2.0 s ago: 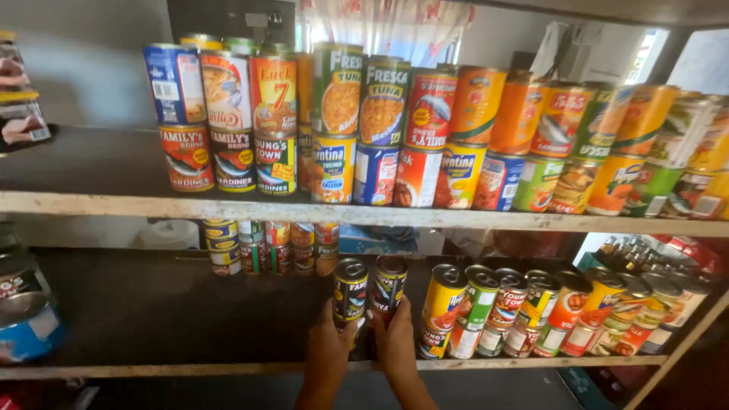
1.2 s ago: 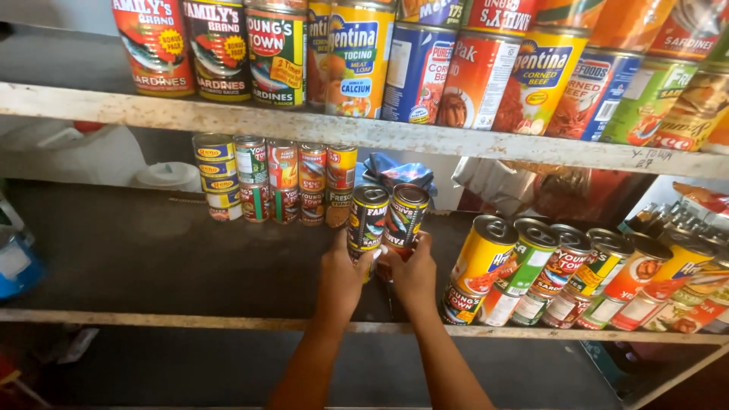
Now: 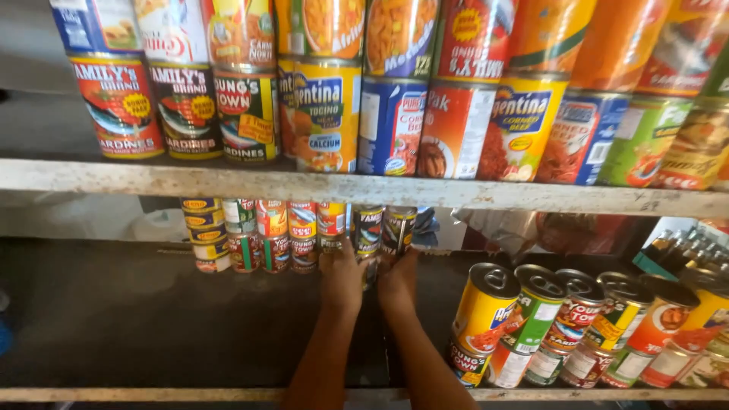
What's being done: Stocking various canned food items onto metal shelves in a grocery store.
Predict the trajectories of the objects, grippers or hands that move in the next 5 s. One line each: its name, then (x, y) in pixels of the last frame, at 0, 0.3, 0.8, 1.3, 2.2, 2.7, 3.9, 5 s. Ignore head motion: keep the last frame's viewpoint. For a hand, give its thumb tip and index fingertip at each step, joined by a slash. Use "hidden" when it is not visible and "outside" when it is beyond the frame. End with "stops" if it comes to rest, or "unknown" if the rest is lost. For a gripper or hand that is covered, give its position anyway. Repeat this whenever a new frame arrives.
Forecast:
black Family's can stacked on yellow can: (367, 244) (370, 238) (366, 230) (364, 229) (356, 238) (387, 241) stops
black can stacked on orange can: (395, 243) (398, 238) (396, 230) (391, 231) (387, 239) (417, 242) stops
yellow Argentina can stacked on Young's Town can: (480, 325) (480, 325) (480, 325) (480, 325) (480, 325) (480, 325) (451, 302) (439, 251)
green Fresca can stacked on orange can: (524, 326) (524, 326) (524, 326) (524, 326) (524, 326) (524, 326) (515, 318) (463, 251)
left hand: (370, 259)/(345, 235) (378, 253)/(349, 238) (364, 255)/(368, 243) (361, 260)/(366, 246) (364, 267)/(362, 251) (372, 311)/(370, 303) (470, 324)/(446, 303) (448, 267)/(429, 261)
right hand: (383, 258)/(400, 243) (385, 251)/(400, 238) (412, 236)/(385, 233) (415, 235)/(383, 230) (404, 250)/(403, 253) (389, 351)/(392, 317) (492, 349)/(530, 320) (444, 273)/(461, 257)

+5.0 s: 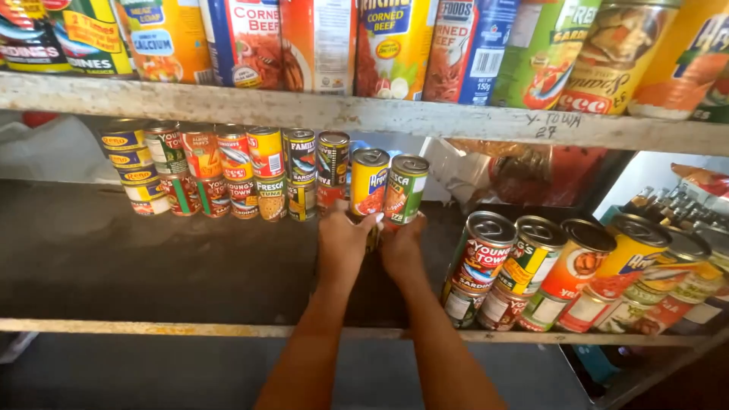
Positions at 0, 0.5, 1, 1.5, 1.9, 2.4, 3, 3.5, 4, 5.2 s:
yellow Argentina can stacked on Young's Town can: (367, 198) (371, 186) (364, 181) (362, 186) (361, 183) (358, 186) (356, 190) (372, 198) stops
green Fresca can stacked on orange can: (402, 202) (403, 191) (396, 181) (392, 186) (391, 184) (387, 185) (385, 190) (400, 198) stops
two-can stack with red Young's Town top: (475, 270) (475, 270) (475, 270) (475, 270) (475, 270) (475, 270) (475, 270) (475, 270) (475, 270) (440, 239)
two-can stack with green-yellow Young's Town top: (518, 273) (518, 273) (518, 273) (518, 273) (518, 273) (518, 273) (518, 273) (518, 273) (518, 273) (476, 242)
left hand: (374, 216)/(355, 210) (378, 205)/(349, 191) (353, 207)/(345, 199) (364, 217)/(365, 204) (364, 217)/(365, 202) (363, 215)/(361, 206) (360, 218)/(356, 216) (364, 239)/(359, 235) (431, 304)/(419, 260) (449, 261)/(420, 238)
right hand: (380, 224)/(402, 208) (404, 200)/(399, 194) (380, 199)/(403, 191) (387, 201)/(401, 199) (413, 194)/(388, 190) (411, 193)/(388, 193) (395, 198)/(402, 204) (372, 293)/(394, 258) (537, 361)/(567, 321) (459, 273)/(490, 258)

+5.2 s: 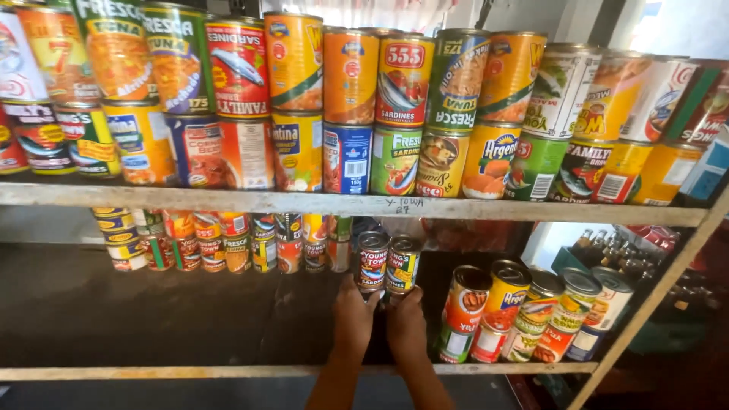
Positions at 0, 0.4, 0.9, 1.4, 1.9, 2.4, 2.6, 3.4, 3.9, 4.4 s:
two-can stack with red Young's Town top: (370, 273) (372, 251) (371, 235) (372, 231) (368, 235) (367, 236) (369, 249) stops
two-can stack with green-yellow Young's Town top: (400, 276) (398, 253) (396, 236) (396, 232) (391, 235) (391, 236) (393, 250) stops
orange can stacked on green can: (462, 314) (462, 314) (462, 314) (462, 314) (462, 314) (462, 314) (462, 314) (462, 309) (444, 308) (443, 297)
yellow Argentina can stacked on red can: (499, 312) (499, 312) (499, 312) (499, 312) (499, 312) (499, 312) (499, 312) (507, 313) (488, 304) (476, 296)
left hand: (378, 292)/(355, 273) (376, 269)/(355, 248) (377, 251)/(353, 236) (375, 255)/(361, 244) (366, 255)/(365, 252) (369, 265)/(368, 261) (371, 290)/(368, 282) (471, 329)/(456, 301) (456, 337)/(432, 317) (455, 329)/(428, 309)
right hand: (388, 302)/(414, 289) (386, 277)/(408, 267) (383, 261)/(403, 255) (382, 263)/(409, 247) (383, 263)/(413, 246) (385, 270)/(414, 251) (380, 325)/(405, 292) (507, 371)/(527, 336) (480, 342)/(506, 333) (461, 337)/(491, 326)

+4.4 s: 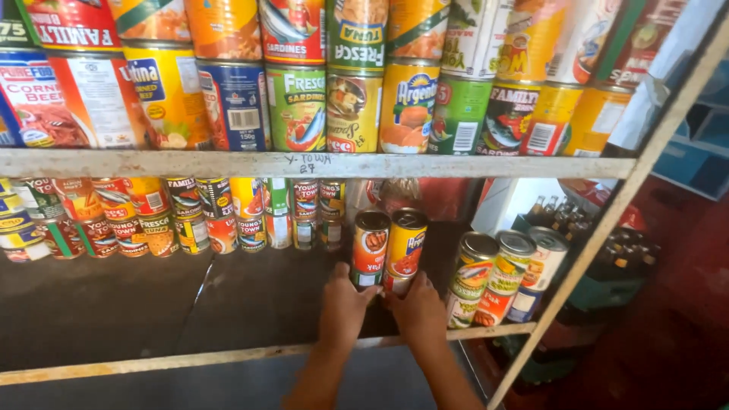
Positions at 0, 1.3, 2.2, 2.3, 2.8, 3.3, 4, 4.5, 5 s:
orange can stacked on green can: (368, 256) (361, 206) (352, 206) (352, 209) (381, 216) stops
yellow Argentina can stacked on red can: (403, 254) (390, 205) (379, 205) (378, 209) (408, 212) stops
two-can stack with olive-green labels: (469, 280) (469, 280) (469, 280) (469, 280) (469, 280) (473, 276) (478, 269) (466, 256) (457, 220)
white-green mackerel can stacked on orange can: (503, 279) (503, 279) (503, 279) (503, 279) (503, 279) (503, 279) (509, 267) (491, 256) (476, 217)
left hand: (378, 288)/(350, 269) (368, 237)/(343, 219) (357, 234)/(351, 239) (351, 236)/(346, 235) (362, 244)/(359, 244) (493, 289)/(471, 267) (501, 289)/(473, 270) (478, 276)/(450, 262) (464, 238)/(439, 231)
right hand: (383, 295)/(414, 282) (373, 239)/(399, 234) (367, 231)/(393, 227) (367, 231)/(394, 227) (387, 306)/(393, 294) (512, 316)/(530, 303) (505, 304)/(536, 280) (485, 288)/(505, 281) (460, 247)/(489, 236)

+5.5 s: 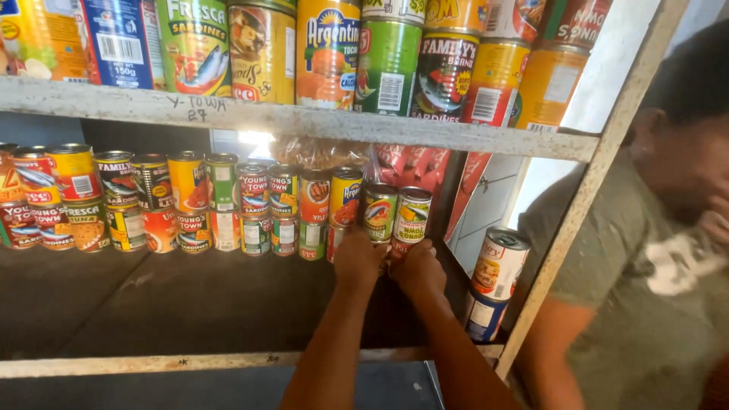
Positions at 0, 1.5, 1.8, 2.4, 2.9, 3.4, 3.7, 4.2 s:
two-can stack with olive-green labels: (378, 224) (372, 234) (373, 234) (373, 247) stops
white-green mackerel can stacked on orange can: (409, 225) (401, 237) (401, 235) (400, 244) stops
white can stacked on blue can: (493, 285) (493, 285) (493, 285) (493, 285) (489, 305) (462, 286) (447, 274) (433, 257)
left hand: (388, 248)/(357, 232) (368, 269)/(367, 266) (368, 266)/(363, 263) (439, 293)/(435, 263) (504, 339)/(489, 313) (470, 317)/(450, 301) (454, 304)/(434, 292) (435, 278)/(419, 273)
right hand: (389, 254)/(423, 248) (393, 266)/(412, 268) (402, 272)/(405, 264) (478, 358)/(476, 332) (492, 360)/(500, 341) (466, 327)/(480, 324) (448, 308)/(465, 308) (434, 282)/(446, 281)

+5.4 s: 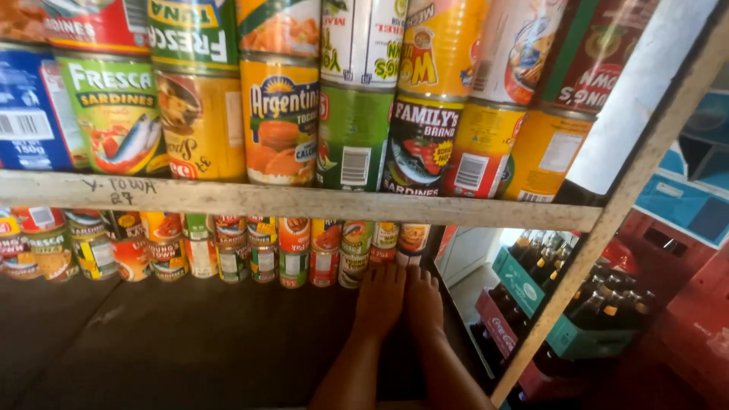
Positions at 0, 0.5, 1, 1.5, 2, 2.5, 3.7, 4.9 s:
white can stacked on blue can: (411, 251) (410, 239) (381, 247) stops
left hand: (400, 283)/(397, 268) (369, 349)/(370, 320) outside outside outside outside outside outside
right hand: (408, 286)/(408, 272) (394, 283)/(402, 274) outside outside outside outside outside outside

